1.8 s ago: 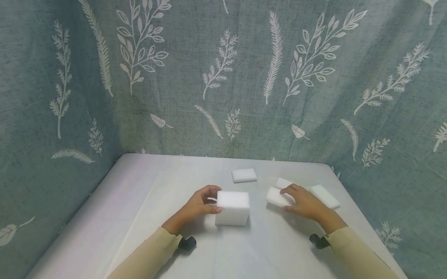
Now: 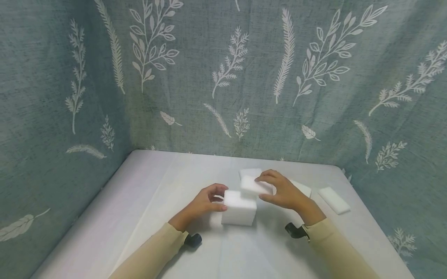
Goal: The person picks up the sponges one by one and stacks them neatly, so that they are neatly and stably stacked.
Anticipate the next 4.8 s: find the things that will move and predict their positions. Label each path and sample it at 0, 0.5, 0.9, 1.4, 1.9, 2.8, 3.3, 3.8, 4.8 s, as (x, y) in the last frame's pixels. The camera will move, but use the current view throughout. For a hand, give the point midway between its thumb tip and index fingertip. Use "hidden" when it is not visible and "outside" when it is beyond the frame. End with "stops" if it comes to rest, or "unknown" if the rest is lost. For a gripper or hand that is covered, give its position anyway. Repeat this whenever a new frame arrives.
white rectangular sponge: (256, 186) (249, 188) (245, 191) (242, 194) stops
right hand: (251, 188) (243, 191) (240, 193) (237, 196) stops

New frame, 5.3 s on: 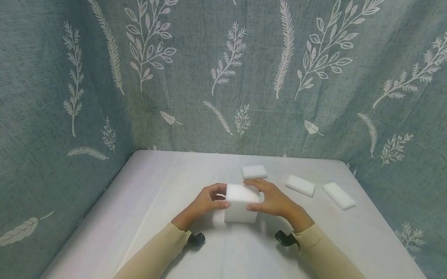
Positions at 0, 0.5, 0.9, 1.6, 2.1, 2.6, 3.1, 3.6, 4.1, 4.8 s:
right hand: (239, 194) (239, 193) (239, 194) (247, 193) (254, 191) (254, 184) (254, 176) (251, 174) stops

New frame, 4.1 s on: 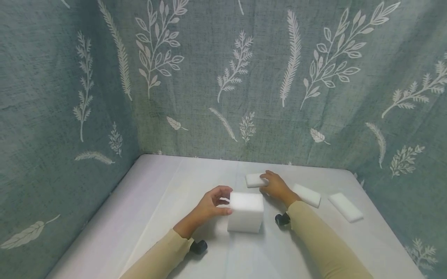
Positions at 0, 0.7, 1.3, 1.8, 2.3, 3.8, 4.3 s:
white rectangular sponge: (257, 180) (257, 180) (256, 181) (256, 179) (253, 188) (246, 197) (247, 198)
right hand: (255, 182) (255, 181) (253, 182) (251, 180) (249, 189) (242, 200) (242, 201)

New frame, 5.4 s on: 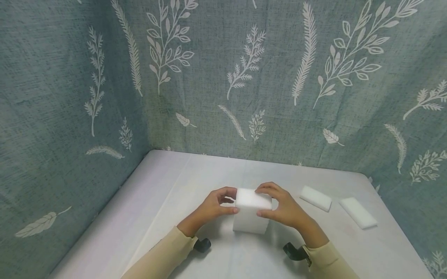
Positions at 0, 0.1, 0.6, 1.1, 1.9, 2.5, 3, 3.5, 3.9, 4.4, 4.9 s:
white rectangular sponge: (316, 198) (316, 198) (316, 198) (316, 198) (316, 198) (316, 198) (316, 198) (316, 197) (316, 197) (315, 195) (311, 191)
right hand: (250, 202) (249, 202) (250, 202) (250, 201) (264, 195) (292, 184) (305, 188) (308, 196) (310, 198) (308, 194) (303, 190)

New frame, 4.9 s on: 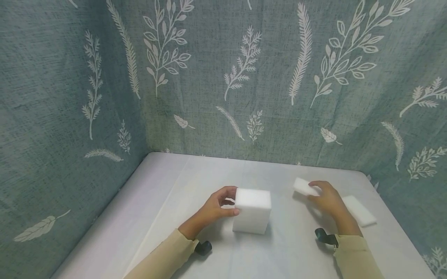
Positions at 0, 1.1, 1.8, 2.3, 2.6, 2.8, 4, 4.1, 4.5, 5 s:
white rectangular sponge: (307, 189) (291, 187) (282, 182) (277, 183) (268, 185) (265, 187) (255, 193) stops
right hand: (302, 189) (285, 185) (274, 183) (270, 184) (262, 186) (259, 189) (249, 195) stops

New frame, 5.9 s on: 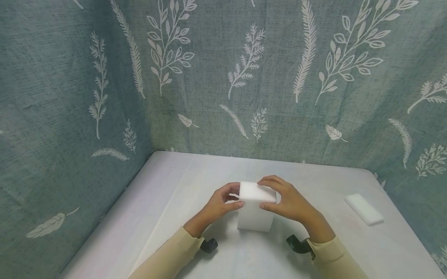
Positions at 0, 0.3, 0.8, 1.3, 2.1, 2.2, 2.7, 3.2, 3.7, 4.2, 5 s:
white rectangular sponge: (365, 209) (365, 209) (365, 209) (365, 209) (365, 209) (365, 209) (365, 209) (365, 209) (355, 208) (356, 206) (335, 204)
right hand: (252, 194) (252, 195) (259, 194) (279, 197) (311, 197) (315, 197) (328, 198) (343, 199) (349, 203) (351, 203) (325, 196)

